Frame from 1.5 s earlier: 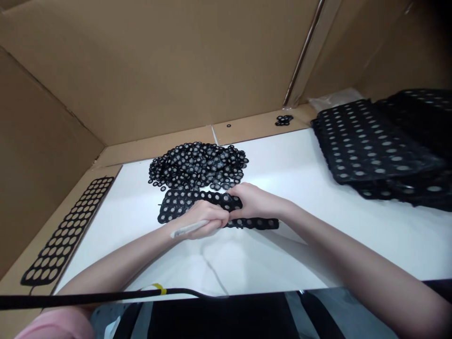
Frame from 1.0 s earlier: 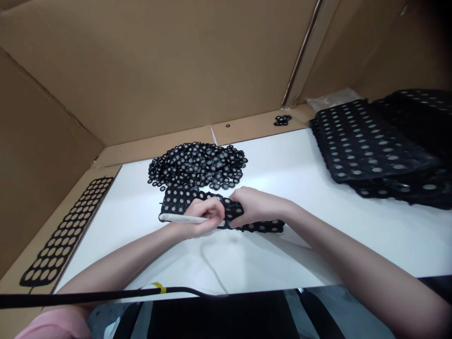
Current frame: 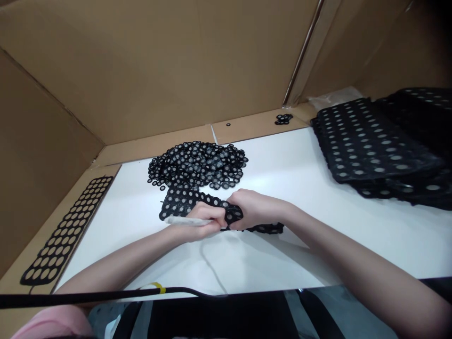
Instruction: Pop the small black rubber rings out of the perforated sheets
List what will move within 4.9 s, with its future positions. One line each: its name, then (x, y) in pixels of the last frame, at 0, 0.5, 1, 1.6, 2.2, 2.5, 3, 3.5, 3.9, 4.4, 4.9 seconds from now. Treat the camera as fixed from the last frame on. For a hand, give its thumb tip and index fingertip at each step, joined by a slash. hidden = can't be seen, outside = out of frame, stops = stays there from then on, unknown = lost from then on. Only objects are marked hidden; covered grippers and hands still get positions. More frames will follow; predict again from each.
white pen-shaped craft knife: (189, 221) (191, 223) (183, 195) (188, 199) (191, 204) (193, 201) (183, 195) (186, 204) (187, 208) (190, 203) (186, 197)
left hand: (219, 222)/(221, 232) (219, 226)/(218, 235) (210, 191)/(208, 193) (211, 191)/(213, 194) (211, 194)/(214, 198) (212, 194)/(213, 198) (209, 190)/(206, 192) (211, 198)/(214, 202) (212, 200)/(215, 204) (213, 201)/(213, 205) (212, 201)/(211, 201)
right hand: (235, 227)/(240, 216) (234, 227)/(239, 216) (222, 199)/(224, 187) (222, 190)/(224, 191) (227, 190)/(227, 192) (227, 191)/(226, 193) (222, 196)/(222, 191) (223, 198)/(226, 195) stops

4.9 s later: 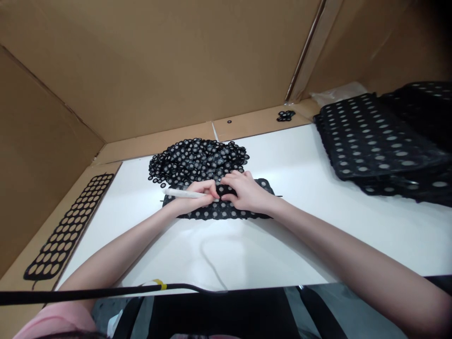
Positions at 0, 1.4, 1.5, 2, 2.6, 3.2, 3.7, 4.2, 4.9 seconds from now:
white pen-shaped craft knife: (186, 194) (186, 208) (186, 208) (185, 210) (183, 218) (188, 218) (186, 218) (182, 195) (184, 192)
left hand: (213, 198)/(212, 199) (212, 209)/(216, 214) (212, 209)/(215, 215) (213, 208)/(215, 213) (213, 214)/(218, 219) (215, 215)/(219, 222) (216, 217)/(217, 225) (211, 201)/(207, 202) (206, 184)/(208, 187)
right hand: (224, 195)/(225, 193) (226, 207)/(221, 194) (226, 207)/(220, 195) (226, 220)/(223, 198) (227, 216)/(224, 200) (227, 215)/(223, 203) (227, 216)/(226, 202) (228, 208)/(216, 184) (217, 180)/(217, 184)

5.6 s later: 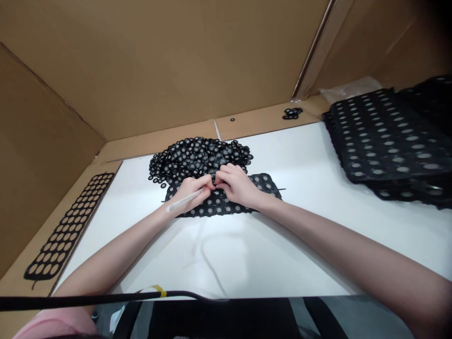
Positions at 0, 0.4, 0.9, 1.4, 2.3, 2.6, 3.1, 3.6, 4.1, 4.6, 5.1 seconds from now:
white pen-shaped craft knife: (186, 200) (188, 201) (186, 203) (184, 194) (189, 195) (187, 194) (183, 195) (181, 202) (184, 197) (182, 194) (177, 206)
left hand: (208, 188)/(210, 192) (209, 190)/(211, 194) (209, 190)/(212, 193) (212, 185)/(203, 192) (217, 185)/(205, 197) (214, 185)/(203, 197) (212, 188)/(202, 200) (215, 192)/(201, 201) (217, 193)/(200, 202) (215, 191)/(202, 203) (213, 202)/(201, 214)
right hand: (221, 182)/(221, 188) (222, 183)/(221, 188) (221, 183)/(222, 187) (220, 183)/(221, 187) (221, 184)/(218, 187) (220, 183)/(219, 185) (219, 194)/(220, 188) (219, 194)/(222, 190) (219, 192)/(222, 191) (217, 194)/(219, 188) (219, 205)/(215, 189)

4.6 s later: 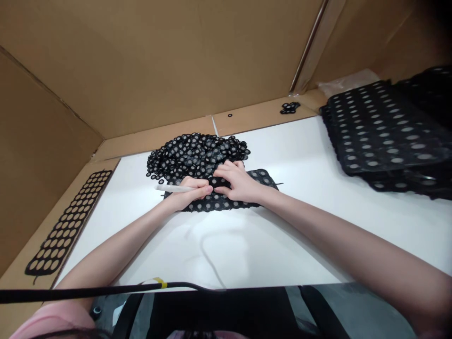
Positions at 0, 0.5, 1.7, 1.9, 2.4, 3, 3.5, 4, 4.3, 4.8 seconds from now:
white pen-shaped craft knife: (179, 189) (175, 201) (178, 199) (177, 197) (179, 200) (175, 203) (179, 210) (182, 207) (181, 207) (175, 192)
left hand: (212, 186)/(199, 199) (211, 196)/(198, 209) (214, 203)/(200, 214) (211, 196)/(198, 210) (215, 202)/(202, 213) (211, 200)/(199, 215) (219, 210)/(204, 223) (221, 216)/(201, 224) (219, 218)/(200, 224) (210, 196)/(192, 210)
right hand: (215, 189)/(217, 184) (217, 201)/(213, 184) (217, 202)/(211, 184) (218, 202)/(213, 186) (219, 201)/(216, 189) (222, 216)/(203, 185) (222, 215)/(203, 186) (221, 216)/(205, 189) (222, 216)/(205, 184) (224, 212)/(207, 182)

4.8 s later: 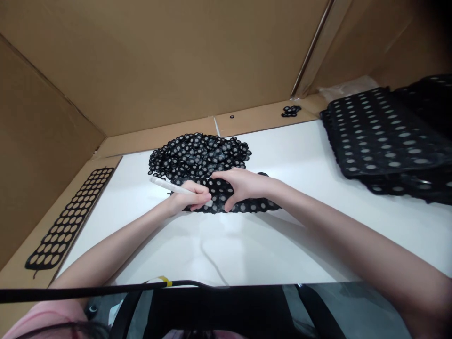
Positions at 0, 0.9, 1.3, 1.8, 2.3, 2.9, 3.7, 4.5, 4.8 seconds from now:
white pen-shaped craft knife: (178, 190) (180, 190) (183, 196) (183, 193) (174, 210) (178, 206) stops
left hand: (213, 195)/(193, 208) (209, 179)/(202, 194) (212, 183)/(203, 195) (212, 183)/(201, 196) (209, 195)/(198, 205) (210, 192)/(201, 203) (208, 190)/(199, 204) (211, 196)/(201, 212) (213, 197)/(197, 210)
right hand: (225, 211)/(208, 182) (216, 180)/(218, 182) (218, 180)/(219, 184) (218, 180)/(220, 183) (218, 190)/(217, 184) (218, 191)/(217, 184) (216, 201)/(213, 183) stops

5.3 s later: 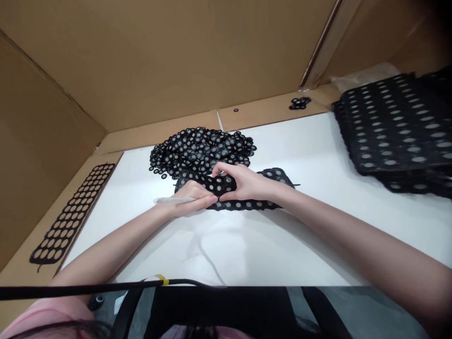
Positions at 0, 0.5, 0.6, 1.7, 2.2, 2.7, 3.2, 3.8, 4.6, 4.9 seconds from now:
white pen-shaped craft knife: (179, 201) (178, 206) (178, 211) (174, 211) (178, 208) (179, 207) (175, 197) (168, 185) (175, 190) (179, 190)
left hand: (216, 197)/(197, 209) (214, 197)/(201, 210) (213, 197)/(202, 210) (214, 206)/(197, 217) (217, 204)/(199, 216) (219, 208)/(198, 217) (208, 192)/(193, 212) (198, 171)/(192, 192) (204, 174)/(198, 188) (208, 174)/(198, 189)
right hand: (221, 198)/(215, 179) (218, 205)/(211, 179) (219, 208)/(209, 179) (221, 207)/(206, 174) (222, 207)/(204, 181) (223, 207)/(205, 182) (222, 209)/(207, 178) (212, 182)/(215, 176) (211, 173)/(214, 175) (212, 174)/(215, 178)

